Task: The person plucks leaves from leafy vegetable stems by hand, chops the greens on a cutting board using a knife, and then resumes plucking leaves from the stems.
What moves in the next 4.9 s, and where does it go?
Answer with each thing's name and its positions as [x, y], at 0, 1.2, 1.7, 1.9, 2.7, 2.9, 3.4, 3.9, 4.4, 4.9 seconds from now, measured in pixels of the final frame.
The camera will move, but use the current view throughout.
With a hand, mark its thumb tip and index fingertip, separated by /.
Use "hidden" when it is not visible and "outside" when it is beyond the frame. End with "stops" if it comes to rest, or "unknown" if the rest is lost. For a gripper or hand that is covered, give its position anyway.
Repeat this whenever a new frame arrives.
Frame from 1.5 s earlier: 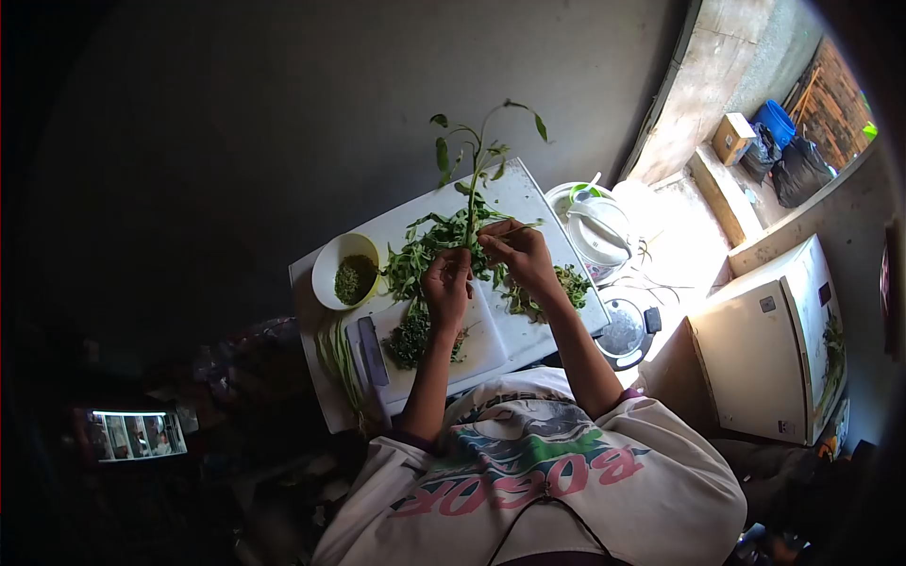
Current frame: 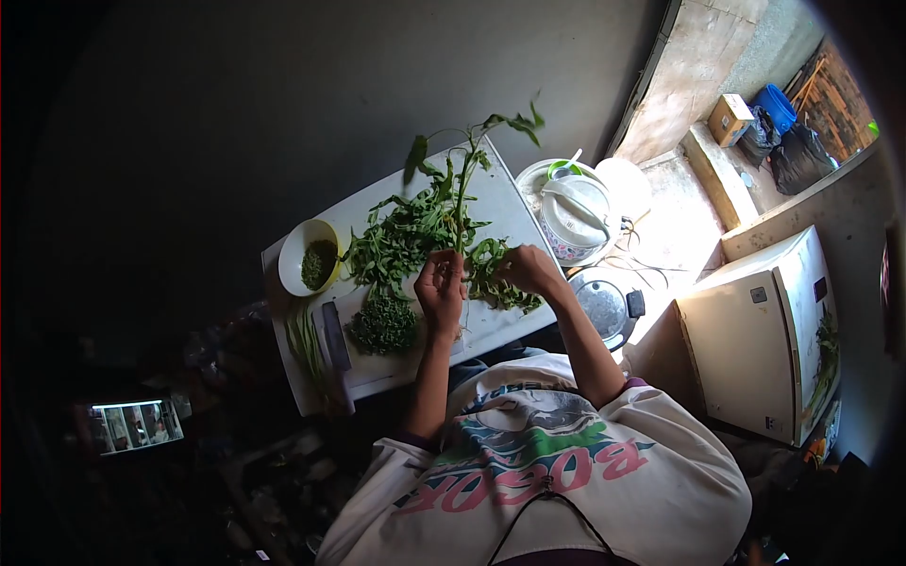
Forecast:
right hand: [496, 277]/[508, 270] [488, 230]/[485, 229] [505, 242]/[496, 234] [515, 257]/[506, 255] [519, 265]/[526, 260] [521, 260]/[524, 255] [515, 262]/[527, 263] [505, 262]/[516, 254] [511, 256]/[524, 279] [517, 262]/[518, 244]

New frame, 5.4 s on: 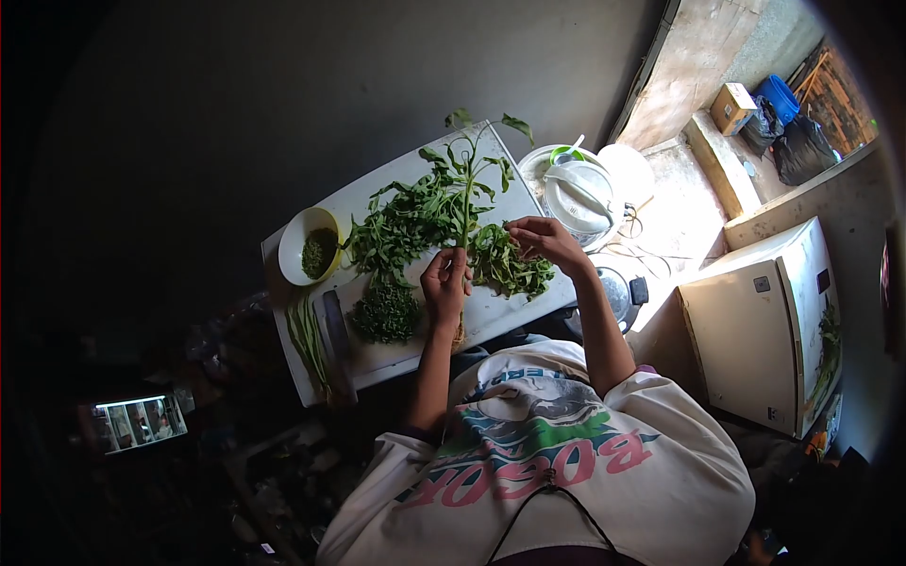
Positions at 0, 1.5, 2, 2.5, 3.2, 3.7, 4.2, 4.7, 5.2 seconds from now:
leafy water spinach stem with roots: [464, 235] [470, 237] [439, 249] [461, 247] [462, 253] [426, 259] [457, 251] [461, 252] [469, 258]
left hand: [461, 253]/[466, 254] [460, 254]/[470, 251] [440, 231]/[442, 229] [474, 246]/[470, 241] [463, 244]/[467, 241] [419, 234]/[423, 235] [461, 245]/[458, 237] [467, 247]/[465, 244] [481, 249]/[482, 253]
right hand: [515, 232]/[507, 229] [481, 212]/[481, 210] [500, 236]/[498, 231] [471, 228]/[485, 226] [471, 241]/[480, 234] [490, 242]/[495, 238] [473, 224]/[470, 201] [496, 217]/[487, 203] [505, 221]/[504, 211]

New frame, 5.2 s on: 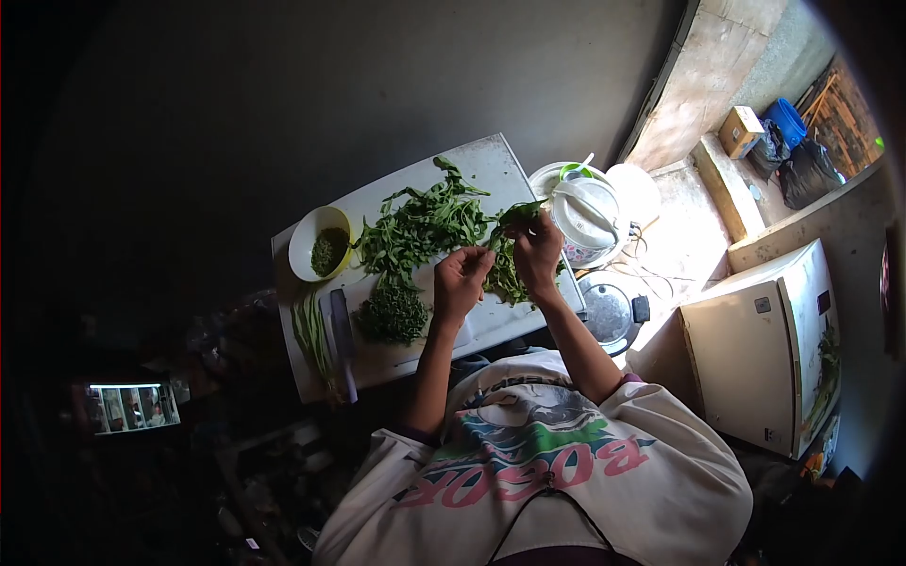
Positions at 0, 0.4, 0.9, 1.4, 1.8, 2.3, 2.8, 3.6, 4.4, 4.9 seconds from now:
leafy water spinach stem with roots: [478, 260] [478, 262] [446, 277] [428, 282] [431, 281] [426, 296] [355, 304] [333, 295] [330, 274] [303, 269]
left hand: [491, 252]/[491, 256] [492, 257]/[491, 259] [460, 262]/[460, 266] [427, 255]/[438, 261] [428, 253]/[442, 264] [427, 264]/[433, 264] [348, 267]/[361, 269] [341, 275]/[351, 277] [347, 273]/[346, 280] [321, 278]/[321, 281]
right hand: [515, 227]/[514, 217] [516, 227]/[519, 219] [526, 232]/[527, 226] [530, 249]/[537, 252] [487, 273]/[480, 266] [438, 260]/[437, 259] [422, 266]/[427, 267] [350, 259]/[353, 266] [358, 264]/[366, 264] [369, 231]/[375, 233]

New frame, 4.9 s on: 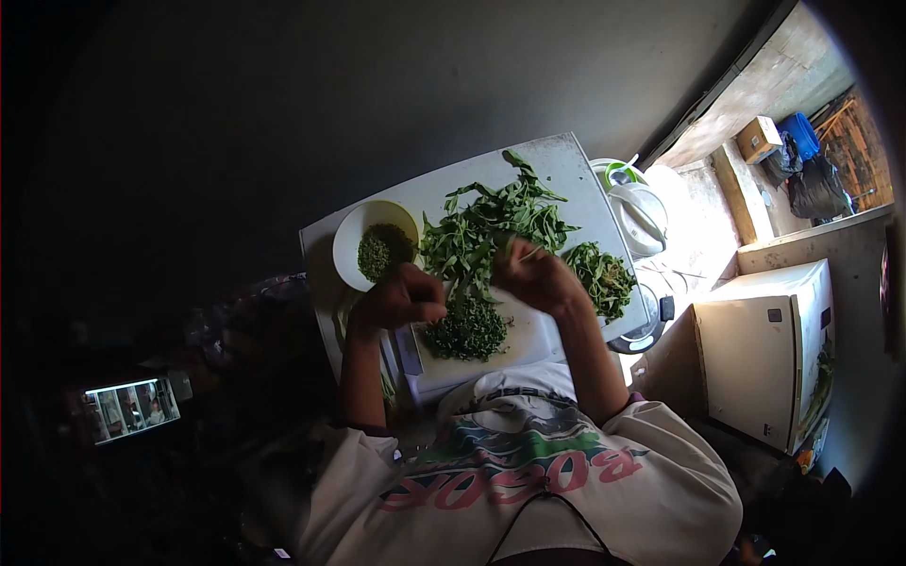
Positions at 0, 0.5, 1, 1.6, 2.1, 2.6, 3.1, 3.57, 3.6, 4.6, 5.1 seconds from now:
leafy water spinach stem with roots: [408, 304] [432, 309] [421, 318] [399, 317] [365, 356] stops
kitchen knife with lavender handle: [409, 358] [409, 358] [409, 358] [409, 358] [409, 358] [409, 358] [408, 359] [411, 368] [411, 368] [463, 356] [522, 332]
left hand: [444, 321]/[436, 321] [458, 243]/[466, 254] [394, 247]/[404, 244] [397, 353]/[399, 343] [371, 379]/[370, 374] [372, 376]/[359, 371] [421, 376]/[399, 366] [426, 388]/[408, 379] [427, 388]/[409, 378] [429, 361]/[424, 368] [439, 321]/[433, 316]
right hand: [506, 263]/[512, 266] [498, 231]/[505, 225] [437, 346]/[426, 335] [396, 338]/[402, 334] [412, 347]/[412, 336] [405, 336]/[410, 322] [412, 328]/[416, 325] [437, 320]/[442, 323] [438, 318]/[444, 322] [487, 372]/[492, 365] [541, 351]/[548, 341]

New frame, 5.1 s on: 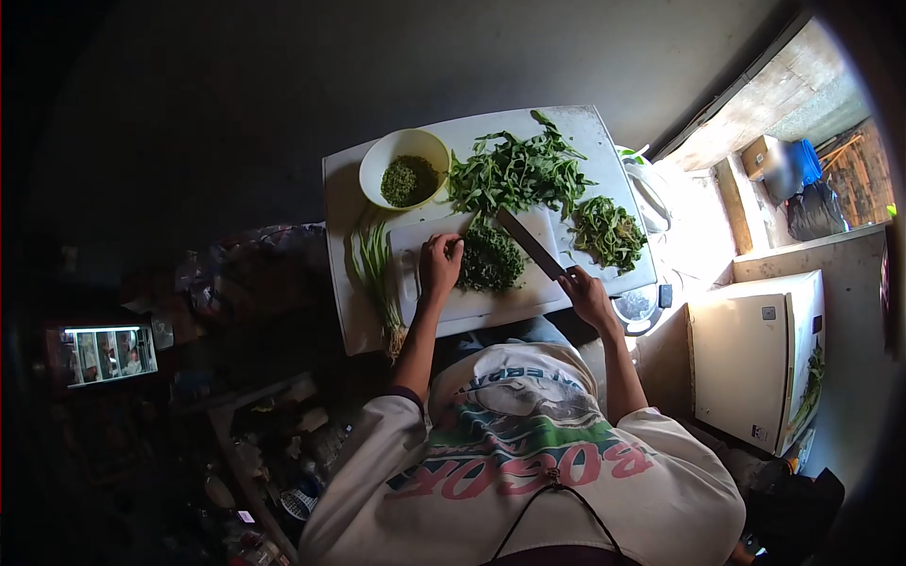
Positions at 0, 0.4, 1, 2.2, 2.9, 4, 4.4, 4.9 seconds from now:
kitchen knife with lavender handle: [544, 259] [550, 251] [539, 241] [535, 235] [535, 235] [535, 235] [539, 241] [541, 249]
small bunch of green leaves: [471, 205] [471, 205] [471, 210] [473, 207] [493, 214] [477, 213] [486, 205] [484, 175]
left hand: [461, 243]/[455, 238] [474, 220]/[470, 217] [469, 216]/[462, 208] [461, 198]/[465, 195] [488, 195]/[490, 201] [467, 205]/[465, 199] [480, 184]/[476, 185] [490, 158]/[487, 154]
right hand: [561, 281]/[567, 275] [569, 270]/[574, 269] [546, 258]/[548, 253] [492, 214]/[492, 214] [585, 211]/[593, 209] [519, 168]/[526, 163] [539, 245]/[549, 238] [543, 260]/[550, 253]

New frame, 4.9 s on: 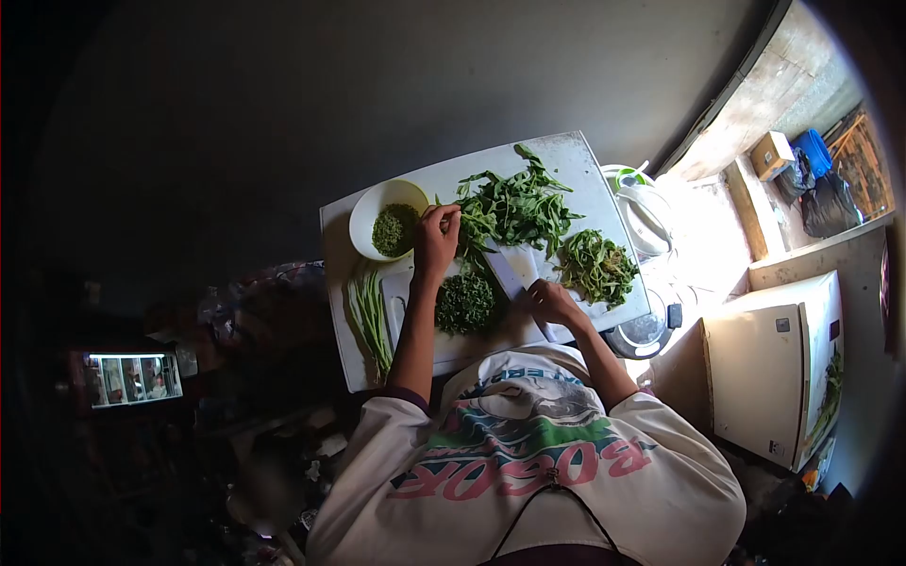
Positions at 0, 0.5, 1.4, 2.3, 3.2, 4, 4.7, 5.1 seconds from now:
kitchen knife with lavender handle: [518, 294] [540, 277] [463, 337] [464, 351] [471, 356] [453, 338] [439, 337] [442, 352]
small bunch of green leaves: [463, 222] [424, 219] [431, 349] [443, 338] [440, 351] [428, 335] [424, 332] [422, 327]
left hand: [458, 212]/[456, 208] [412, 219]/[415, 214] [412, 333]/[414, 320] [437, 330]/[431, 327] [435, 338]/[431, 333] [428, 330]/[426, 326] stops
right hand: [525, 303]/[534, 294] [550, 294]/[554, 281] [493, 350]/[486, 326] [502, 357]/[477, 338] [517, 360]/[484, 344] [491, 361]/[467, 332] [476, 363]/[455, 331] [473, 375]/[456, 345]

